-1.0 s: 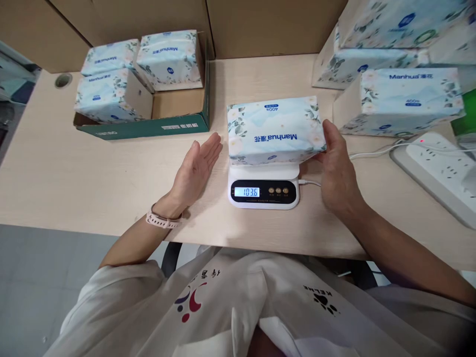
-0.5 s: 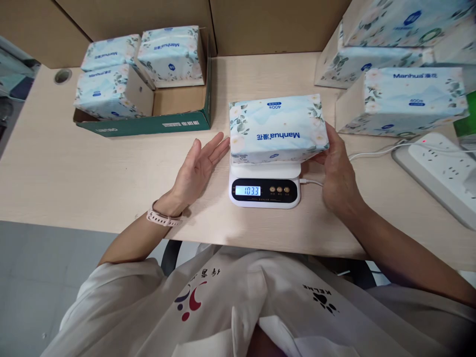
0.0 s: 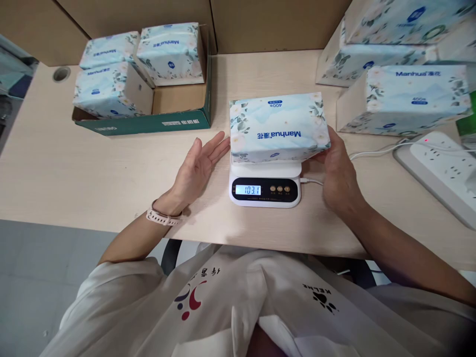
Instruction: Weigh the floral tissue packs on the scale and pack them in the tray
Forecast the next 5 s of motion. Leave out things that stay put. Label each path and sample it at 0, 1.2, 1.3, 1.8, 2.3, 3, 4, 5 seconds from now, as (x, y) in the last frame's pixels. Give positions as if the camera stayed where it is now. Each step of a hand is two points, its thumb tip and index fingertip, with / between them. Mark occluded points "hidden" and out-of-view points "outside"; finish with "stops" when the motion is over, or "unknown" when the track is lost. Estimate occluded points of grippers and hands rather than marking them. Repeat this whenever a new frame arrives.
floral tissue pack: (279, 128) (279, 128) (279, 128) (278, 130) (141, 32) (171, 84) stops
floral tissue pack: (405, 99) (405, 99) (405, 99) (405, 99) (405, 99) (405, 99) (299, 112) (269, 127)
left hand: (198, 133)/(232, 133) (200, 133)/(235, 135) (200, 134)/(234, 138) (236, 183)/(236, 135) (104, 73)/(83, 20) (151, 63)/(138, 38) (264, 75)/(290, 92) (186, 126)/(220, 124)
right hand: (325, 152)/(318, 123) (326, 152)/(311, 129) (330, 148)/(311, 129) (328, 155)/(310, 129) (195, 99)/(191, 40) (394, 54)/outside (359, 132)/(331, 87) (338, 115)/(313, 118)

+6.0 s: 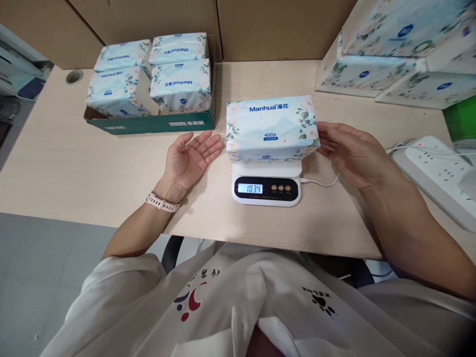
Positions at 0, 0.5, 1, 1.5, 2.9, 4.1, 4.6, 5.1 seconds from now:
floral tissue pack: (271, 129) (271, 129) (271, 129) (271, 129) outside (156, 14) stops
floral tissue pack: (402, 26) (402, 26) (402, 26) (402, 26) (402, 26) (405, 7) (382, 11) (324, 75)
left hand: (194, 130)/(210, 132) (194, 131)/(210, 131) (196, 131)/(210, 134) (197, 132)/(211, 134) outside unknown

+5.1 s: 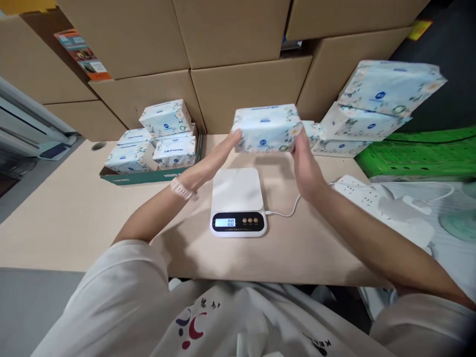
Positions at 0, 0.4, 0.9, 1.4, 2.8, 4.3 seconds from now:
floral tissue pack: (266, 146) (236, 180) stops

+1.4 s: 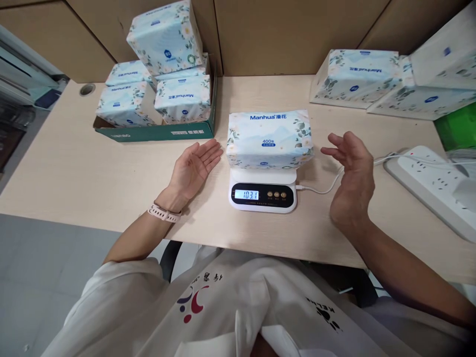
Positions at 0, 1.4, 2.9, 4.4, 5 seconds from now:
floral tissue pack: (269, 140) (269, 140) (269, 140) (104, 65) (105, 49)
left hand: (200, 139)/(217, 142) (203, 144)/(217, 145) (210, 147)/(228, 144) (66, 38)/(78, 55) outside
right hand: (348, 177)/(349, 136) (333, 175)/(321, 146) (333, 171)/(320, 144) (84, 84)/(102, 55) (411, 63)/(406, 41)

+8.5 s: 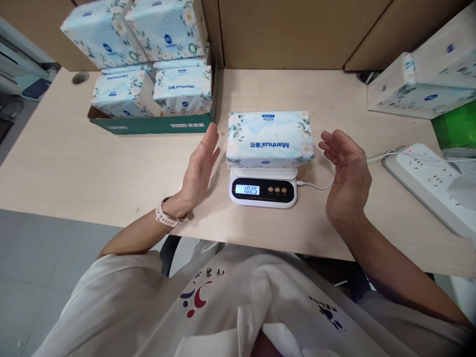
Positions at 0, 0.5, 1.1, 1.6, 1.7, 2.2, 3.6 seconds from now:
right hand: (354, 157)/(332, 133) (355, 158)/(333, 134) (356, 159)/(335, 133) (357, 157)/(333, 134) (357, 157)/(333, 134) (355, 159)/(335, 133) (342, 160)/(323, 135)

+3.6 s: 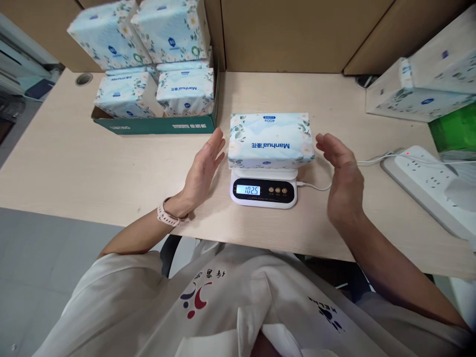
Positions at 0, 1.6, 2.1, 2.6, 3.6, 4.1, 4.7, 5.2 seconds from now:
left hand: (207, 139)/(224, 125) outside unknown

